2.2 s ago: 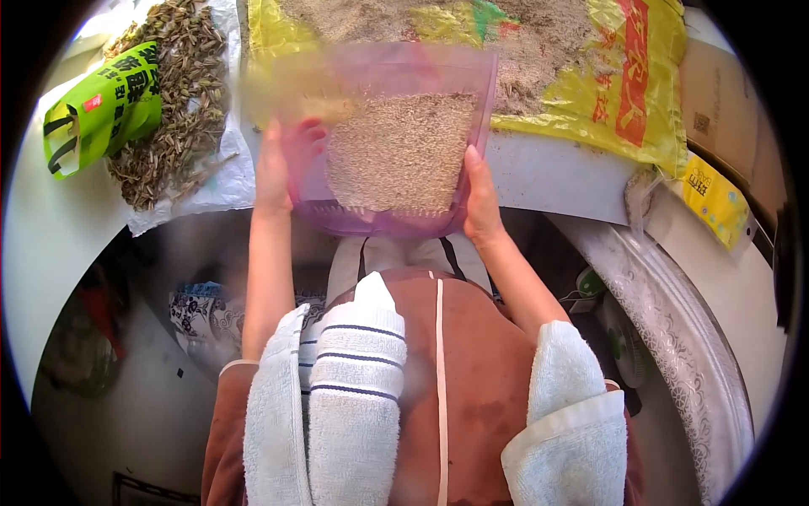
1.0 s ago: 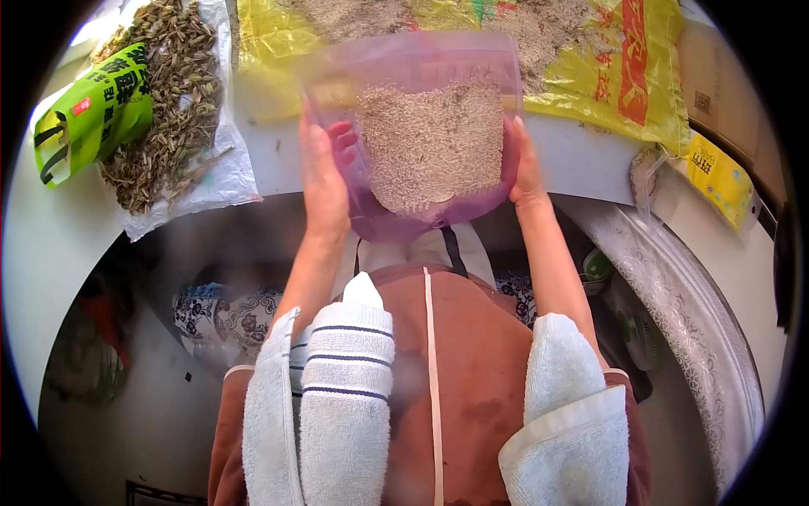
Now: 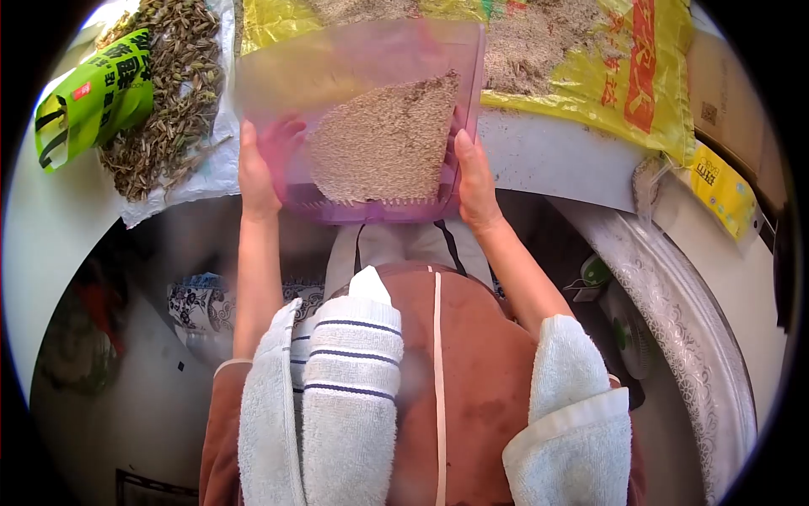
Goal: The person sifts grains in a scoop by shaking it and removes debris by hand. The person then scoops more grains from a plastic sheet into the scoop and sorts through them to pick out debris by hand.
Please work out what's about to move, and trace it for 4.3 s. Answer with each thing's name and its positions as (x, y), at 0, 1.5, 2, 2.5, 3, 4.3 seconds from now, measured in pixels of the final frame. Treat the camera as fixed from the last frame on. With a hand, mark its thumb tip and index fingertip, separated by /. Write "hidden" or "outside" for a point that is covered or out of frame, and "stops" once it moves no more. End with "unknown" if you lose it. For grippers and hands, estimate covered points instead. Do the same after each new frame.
purple translucent plastic scoop: (364, 121) (415, 130) (376, 130) (388, 138) (366, 147) (382, 117)
left hand: (252, 119)/(265, 95) (274, 117)/(283, 96) (264, 125)/(277, 104) (271, 127)/(280, 102) (249, 152)/(258, 129) (268, 157)/(261, 130)
right hand: (458, 133)/(454, 105) (522, 118)/(485, 109) (486, 122)/(459, 111) (500, 123)/(469, 115) (475, 126)/(448, 118) (485, 96)/(447, 88)

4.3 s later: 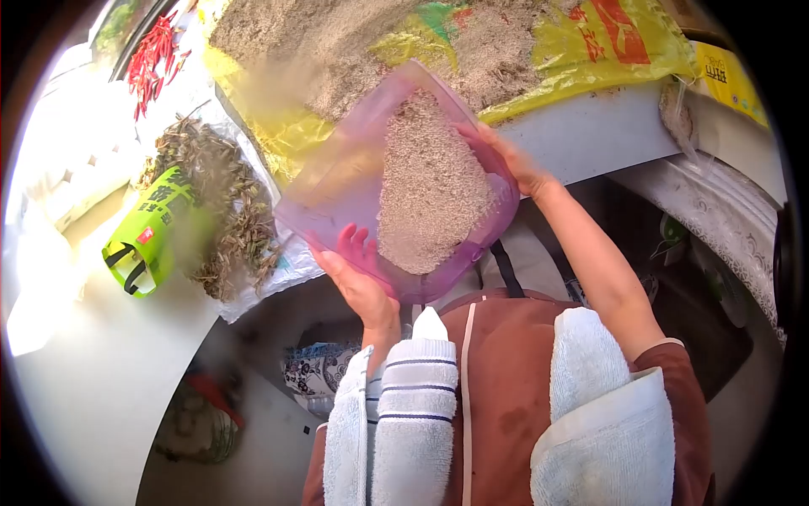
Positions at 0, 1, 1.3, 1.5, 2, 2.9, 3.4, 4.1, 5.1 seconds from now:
purple translucent plastic scoop: (398, 187) (401, 186) (411, 186) (434, 195) (461, 222) (455, 246) (452, 251) (447, 257) (446, 262)
left hand: (320, 256)/(309, 232) (322, 249)/(316, 228) (326, 269)/(321, 244) (305, 239)/(290, 220) (411, 136)/(411, 116) (365, 186)/(359, 167) (346, 186)/(335, 170) (321, 190)/(327, 176) (323, 212)/(320, 192)
right hand: (475, 125)/(445, 129) (473, 127)/(451, 132) (477, 141)/(458, 131) (489, 137)/(474, 133) (514, 168)/(481, 151) (494, 195)/(456, 169) unknown

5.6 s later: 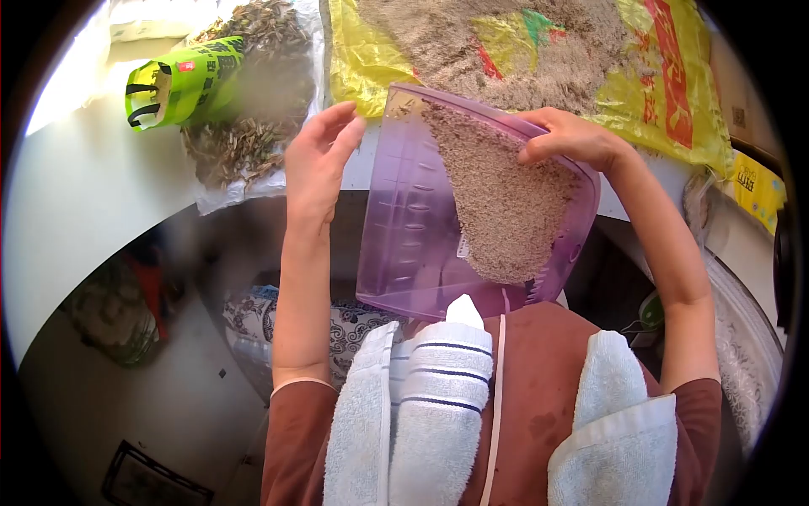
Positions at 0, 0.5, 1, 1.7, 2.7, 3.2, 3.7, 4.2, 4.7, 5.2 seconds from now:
purple translucent plastic scoop: (470, 202) (478, 204) (480, 203) (478, 124) (488, 80) (542, 67) (519, 69) (534, 97) (508, 80) (543, 109)
left hand: (360, 120)/(352, 105) (401, 92)/(412, 88) (355, 125)/(347, 108) (380, 196)/(400, 161) (347, 90)/(368, 59) (394, 79)/(403, 44) (395, 59)/(414, 37) (399, 83)/(417, 57) (386, 49)/(413, 28) (438, 100)/(441, 45)
right hand: (526, 160)/(487, 132) (534, 163)/(495, 131) (535, 161)/(497, 130) (563, 95)/(543, 81) (601, 45)/(571, 27) (662, 99)/(618, 81) (632, 80)/(595, 71) (647, 123)/(613, 103) (618, 116)/(577, 103) (619, 173)/(626, 137)

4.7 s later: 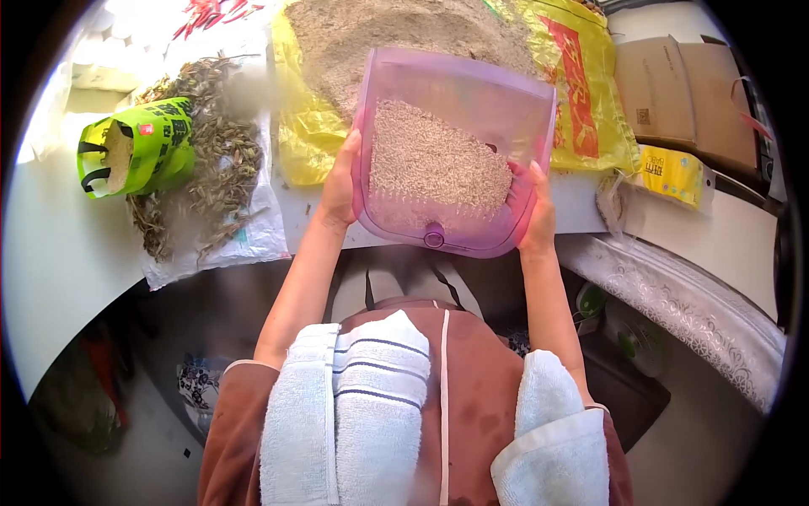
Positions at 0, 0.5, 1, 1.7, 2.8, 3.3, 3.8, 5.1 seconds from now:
purple translucent plastic scoop: (451, 149) (479, 169) (553, 210) (617, 210) (609, 261) (624, 264) (630, 250) hidden
yellow printed plastic sack: (455, 46) (455, 46) (455, 46) (455, 46) (604, 82) (591, 76) (531, 73) (700, 121)
left hand: (357, 130)/(371, 105) (400, 173)/(393, 120) (517, 218)/(497, 179) (535, 178)/(544, 167) (619, 119)/(622, 123) (625, 54)/(628, 58) (648, 61)/(644, 57) (735, 171)/(728, 161)
right hand: (536, 163)/(503, 157) (541, 207)/(543, 175) (587, 250)/(581, 211) (634, 258)/(632, 244) (620, 306)/(616, 303) (638, 313)/(635, 299) (641, 309)/(639, 290) unknown

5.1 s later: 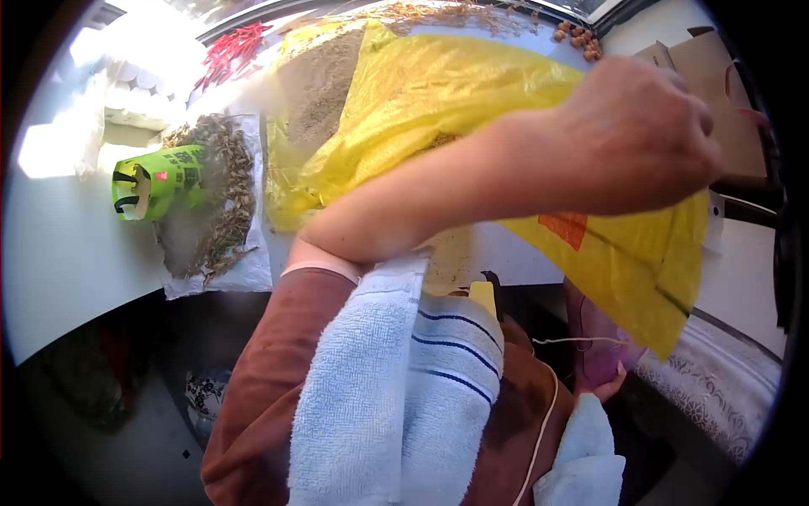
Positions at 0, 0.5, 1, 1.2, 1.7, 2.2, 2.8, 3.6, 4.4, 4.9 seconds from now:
purple translucent plastic scoop: hidden hidden hidden (626, 332) (619, 319) (575, 224) (569, 139) (610, 172) (615, 212) (613, 242)
yellow printed plastic sack: (455, 114) (475, 114) (484, 115) (487, 115) (472, 134) (482, 125) (454, 120) stops

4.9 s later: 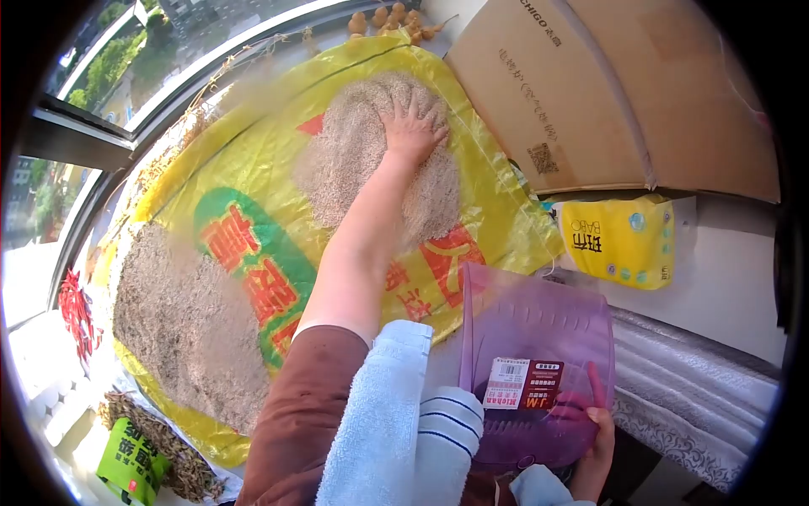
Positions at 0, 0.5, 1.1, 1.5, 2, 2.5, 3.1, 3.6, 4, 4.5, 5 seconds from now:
purple translucent plastic scoop: (536, 367) (512, 375) (505, 377) (506, 382) (420, 415) (423, 417) (449, 475) (443, 467) (411, 454) (342, 443) (309, 418)
yellow printed plastic sack: (297, 240) (297, 240) (297, 240) (297, 240) (297, 240) (297, 240) (297, 272) (299, 300) (287, 299) stops
left hand: (446, 132)/(437, 109) (428, 205)/(428, 179) (391, 267)/(386, 241) (346, 326)/(345, 314) (347, 458)/(343, 418) (323, 482)/(334, 450) (228, 436)/(233, 433) (204, 435)/(208, 433) (245, 457)/(252, 460) (222, 424)/(198, 414) (220, 384)/(199, 357)
right hand: (593, 412)/(593, 367) (572, 416)/(571, 372) (565, 410)/(565, 373) (569, 396)/(564, 369) (507, 402)/(486, 356) (485, 453)/(471, 426) outside/(481, 496) outside/(482, 487) (471, 499)/(462, 472) (397, 468)/(392, 450) (352, 444)/(356, 421)

